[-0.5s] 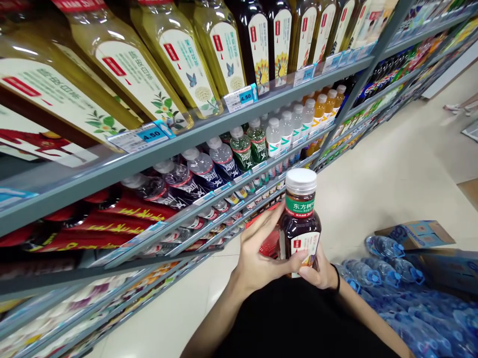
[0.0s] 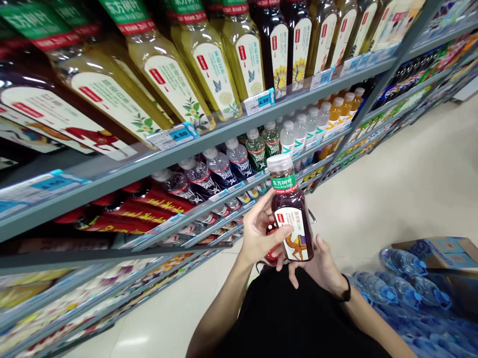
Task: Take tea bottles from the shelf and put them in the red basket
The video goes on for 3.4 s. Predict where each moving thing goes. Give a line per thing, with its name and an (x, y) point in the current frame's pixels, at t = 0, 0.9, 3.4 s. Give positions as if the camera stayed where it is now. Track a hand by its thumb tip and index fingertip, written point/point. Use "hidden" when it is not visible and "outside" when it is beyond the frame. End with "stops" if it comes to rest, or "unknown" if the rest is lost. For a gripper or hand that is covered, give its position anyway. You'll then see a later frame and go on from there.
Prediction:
dark tea bottle with camel label: (290, 212) (268, 246) (281, 252)
left hand: (292, 226)/(277, 185) (203, 215)/(249, 189) (269, 211)/(259, 210)
right hand: (315, 232)/(282, 235) (295, 265)/(299, 263) (291, 243)/(281, 296)

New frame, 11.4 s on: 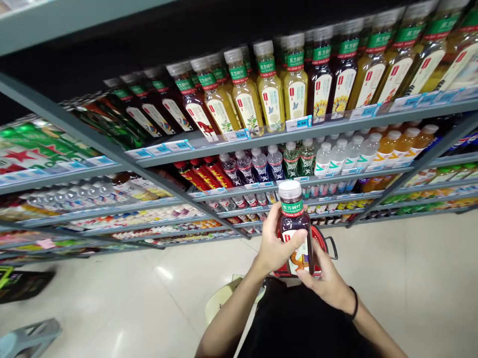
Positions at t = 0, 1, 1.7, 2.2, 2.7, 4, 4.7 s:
dark tea bottle with camel label: (296, 231) (304, 230) (301, 227) (290, 230) (289, 233) (280, 231) (298, 254)
left hand: (307, 233)/(297, 207) (319, 238)/(302, 208) (314, 226)/(296, 204) (286, 207)/(284, 211) unknown
right hand: (295, 270)/(296, 237) (290, 269)/(295, 250) (294, 269)/(295, 245) (308, 256)/(298, 251) (305, 240)/(296, 252) (303, 262)/(310, 240) (323, 269)/(290, 287)

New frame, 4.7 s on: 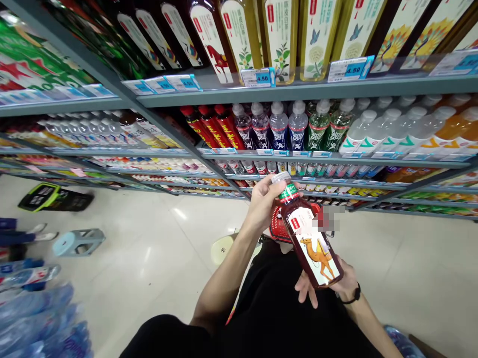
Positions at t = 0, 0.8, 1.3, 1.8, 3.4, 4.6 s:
dark tea bottle with camel label: (309, 236) (313, 242) (302, 237) (250, 235) (177, 232) (258, 231)
left hand: (288, 182)/(287, 180) (302, 186)/(300, 185) (294, 201)/(299, 213) (254, 191)/(262, 199) (176, 179)/(176, 203) (242, 226)/(249, 216)
right hand: (334, 256)/(292, 262) (341, 264)/(301, 286) (317, 234)/(276, 290) (259, 248)/(219, 275) (177, 255)/(191, 243) (278, 232)/(271, 238)

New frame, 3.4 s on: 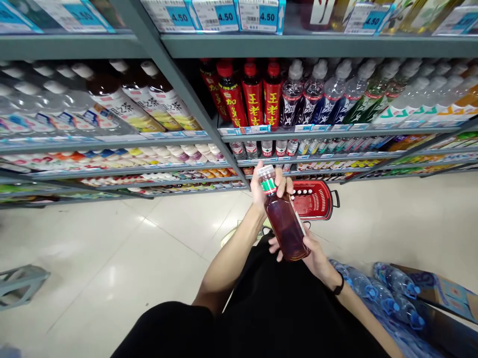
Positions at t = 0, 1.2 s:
dark tea bottle with camel label: (283, 217) (331, 204)
left hand: (256, 158)/(277, 184) (334, 200)/(330, 190)
right hand: (301, 238)/(287, 227) (340, 203)/(333, 211)

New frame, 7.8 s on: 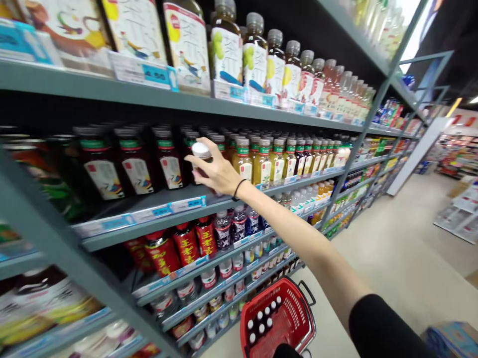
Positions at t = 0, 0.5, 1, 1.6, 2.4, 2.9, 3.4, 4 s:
reddish tea bottle with horse label: (204, 169) (258, 190) (303, 267) (344, 238) (352, 230) (354, 233) (355, 233) (345, 230)
right hand: (196, 168)/(188, 157) (245, 184)/(239, 173) (298, 250)/(295, 231) (352, 235)/(342, 216) (362, 235)/(353, 212) (352, 225)/(344, 226) unknown

